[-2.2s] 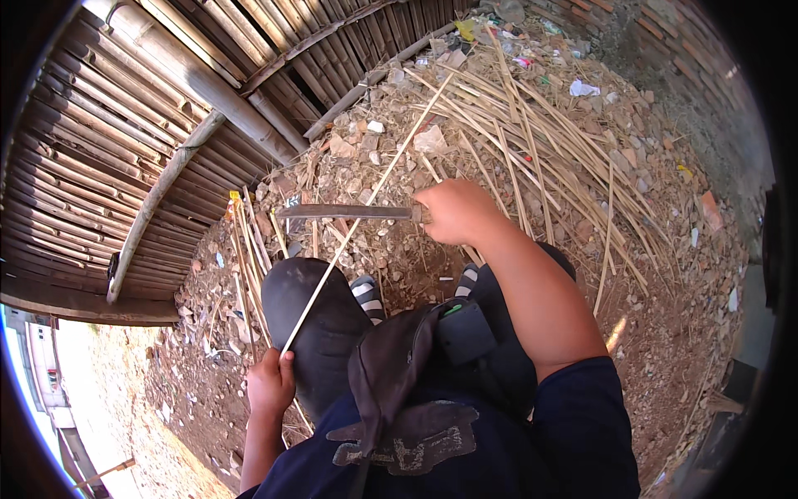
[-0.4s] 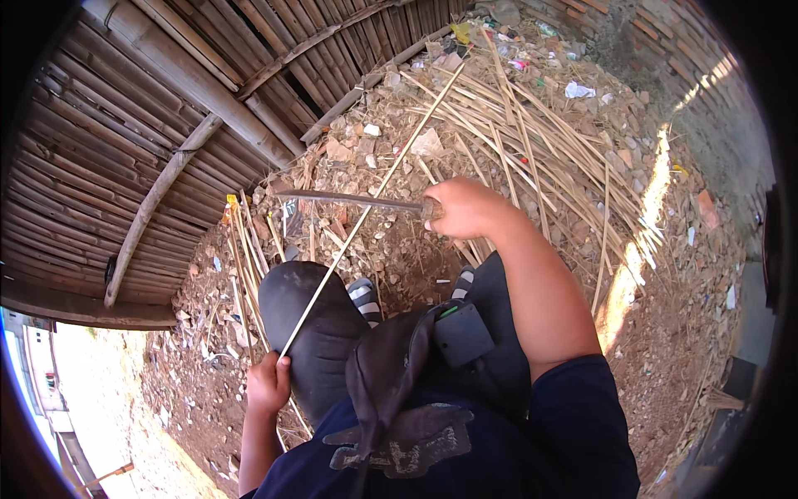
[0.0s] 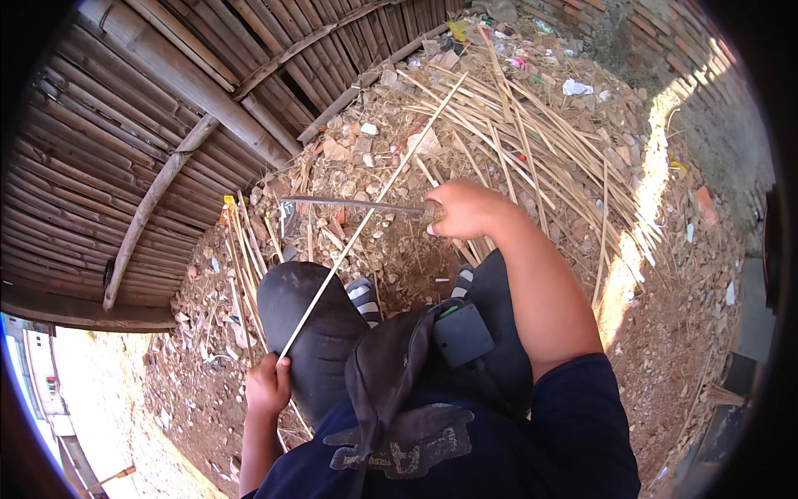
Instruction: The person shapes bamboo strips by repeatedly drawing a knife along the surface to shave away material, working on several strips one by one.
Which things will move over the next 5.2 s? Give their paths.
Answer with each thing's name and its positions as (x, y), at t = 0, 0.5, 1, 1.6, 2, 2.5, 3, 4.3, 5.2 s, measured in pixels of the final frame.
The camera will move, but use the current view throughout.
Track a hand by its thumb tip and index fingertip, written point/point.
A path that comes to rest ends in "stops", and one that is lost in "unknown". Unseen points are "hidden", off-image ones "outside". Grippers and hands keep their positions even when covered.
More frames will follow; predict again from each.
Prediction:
long knife with wooden handle: (364, 205) (395, 158) (398, 154) (380, 163) (348, 205) (344, 214) (369, 191) (393, 141) (399, 123)
thin bamboo strip: (365, 220) (359, 250) (365, 256) (366, 252) (359, 253) (354, 236) (350, 258) (349, 250) (347, 224)
right hand: (437, 228)/(433, 206) (456, 203)/(445, 188) (454, 196)/(455, 175) (450, 201)/(452, 179) (422, 222)/(422, 201) (414, 229)/(417, 205) (433, 217)/(426, 203) (447, 186)/(446, 173) (445, 180)/(450, 162)

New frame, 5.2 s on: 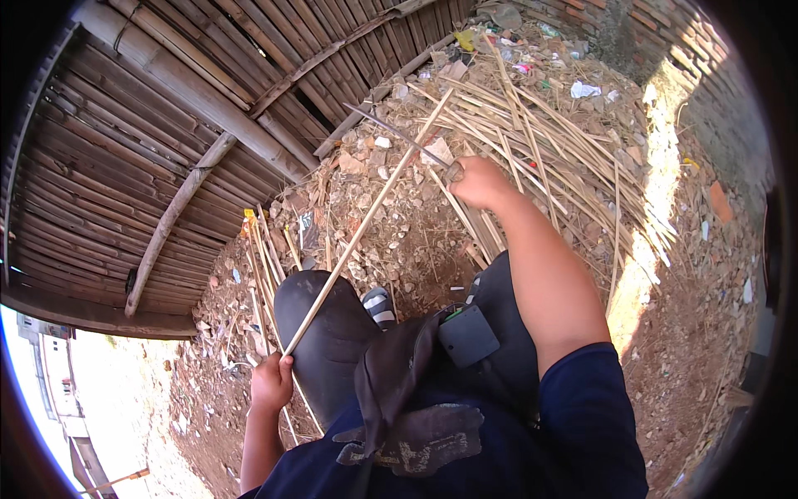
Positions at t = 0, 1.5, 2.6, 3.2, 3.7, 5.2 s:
long knife with wooden handle: (403, 136) (390, 105) (350, 241) (353, 218) (351, 205) (374, 180)
thin bamboo strip: (359, 235) (392, 193) (329, 306) (330, 306) (328, 303) (336, 294)
left hand: (288, 355)/(280, 368) (336, 303)/(336, 302) (300, 366)/(291, 376) (301, 366)/(296, 377) (303, 361)/(295, 373) (300, 355)/(292, 368)
right hand: (449, 189)/(454, 171) (426, 177)/(430, 159) (424, 244)/(413, 231) (416, 237)/(413, 222) (420, 229)/(418, 216) (440, 215)/(430, 206)

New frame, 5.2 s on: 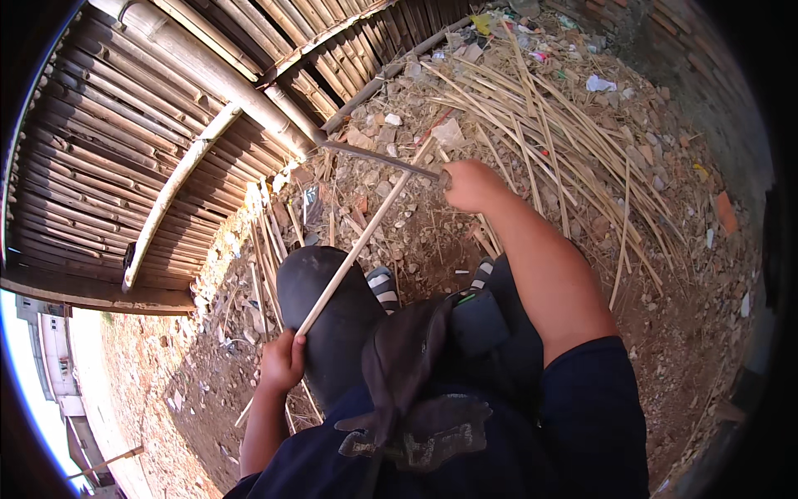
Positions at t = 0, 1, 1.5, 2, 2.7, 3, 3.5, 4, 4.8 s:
long knife with wooden handle: (384, 158) (390, 144) (410, 131) (412, 121) (412, 120) (434, 98) (434, 67) (432, 68) (376, 179)
thin bamboo strip: (339, 274) (340, 269) (335, 281) (337, 278) (337, 256) (334, 257) (353, 272) (343, 250) (360, 261)
left hand: (300, 337)/(291, 351) (300, 338)/(292, 352) (300, 337)/(293, 353) (301, 338)/(293, 353) (296, 336)/(293, 352) (297, 339)/(291, 355) (307, 347)/(297, 357) (302, 359)/(294, 375) (306, 353)/(296, 368)
right hand: (451, 198)/(441, 188) (460, 189)/(452, 177) (467, 186)/(460, 173) (466, 175)/(462, 161) (476, 165)/(475, 153) (474, 156)/(482, 140) (435, 157)/(441, 153) (460, 138)/(472, 131) (448, 203)/(444, 187)

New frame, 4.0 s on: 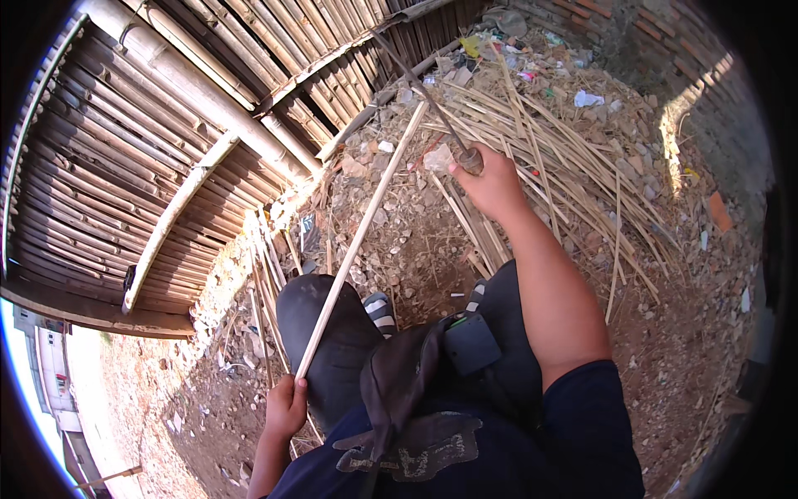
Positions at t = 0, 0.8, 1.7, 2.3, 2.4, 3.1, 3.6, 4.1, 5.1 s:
long knife with wooden handle: (426, 97) (374, 206) (373, 203) (501, 106) (501, 105) (515, 50) (579, 240) (575, 255) (599, 266)
thin bamboo strip: (343, 274) (359, 285) (361, 275) hidden hidden hidden hidden hidden hidden
left hand: (303, 380)/(295, 395) (306, 374)/(297, 389) (304, 373)/(296, 388) (278, 388)/(274, 388) (285, 388)/(263, 375) (315, 307)/(310, 299) (313, 304)/(309, 300) (319, 293)/(313, 293) (340, 286)/(333, 287)
right hand: (454, 165)/(465, 158) (443, 229)/(440, 213) (447, 217)/(445, 201) (498, 164)/(506, 162) (497, 165)/(506, 163) (505, 133)/(519, 128) (565, 287)/(575, 280) (567, 301)/(576, 297) (587, 304)/(597, 298)

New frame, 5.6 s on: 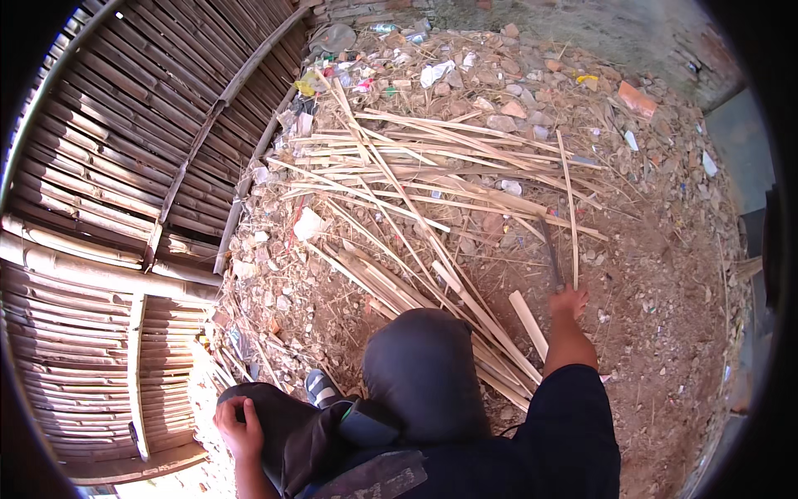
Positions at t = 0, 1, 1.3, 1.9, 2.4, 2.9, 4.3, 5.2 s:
long knife with wooden handle: (552, 256) (520, 282) (469, 250) (340, 329) (305, 283) (215, 330) (244, 304) (244, 302)
thin bamboo strip: (574, 225) (506, 251) (439, 223) (316, 321) (251, 324) (235, 332) (244, 346) (257, 367)
left hand: (247, 402)/(245, 405) (252, 401)/(247, 402) (253, 382)/(233, 366) (223, 384)/(202, 368) (230, 431)/(223, 437) (263, 459)/(267, 471) (262, 456)/(263, 468) (267, 460)/(264, 471)
right hand: (555, 296)/(566, 285) (538, 322)/(543, 312) (524, 283)/(522, 265) (426, 315)/(405, 295) (389, 264)/(365, 252) (275, 329)/(269, 300) (290, 320)/(284, 298) (297, 320)/(290, 293)

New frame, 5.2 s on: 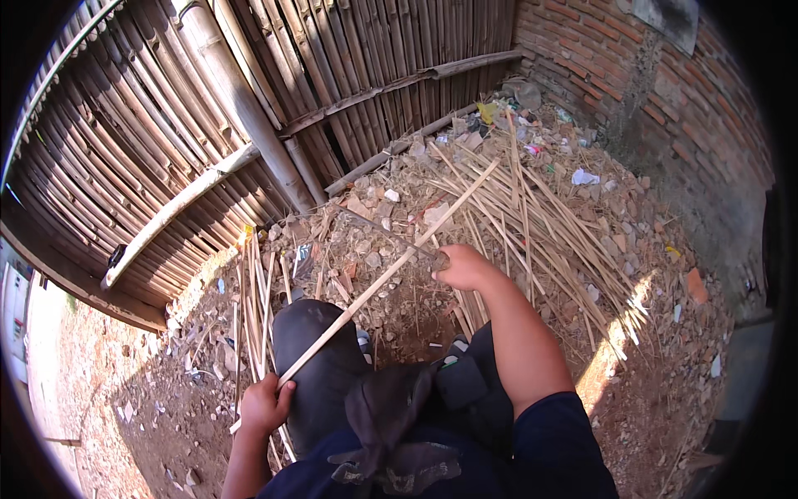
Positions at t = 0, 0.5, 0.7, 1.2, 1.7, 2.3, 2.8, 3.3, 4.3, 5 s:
long knife with wooden handle: (391, 233) (400, 229) (373, 266) (355, 286) (362, 279) (371, 273) (375, 270) (388, 257) (403, 231) (380, 253)
right hand: (433, 279)/(435, 255) (438, 275)/(441, 258) (427, 291)/(429, 273) (416, 300)/(423, 286) (425, 299)/(426, 282) (428, 299)/(429, 281) (432, 300)/(431, 280) (436, 292)/(435, 273) (446, 280)/(448, 262) (441, 281)/(441, 263)

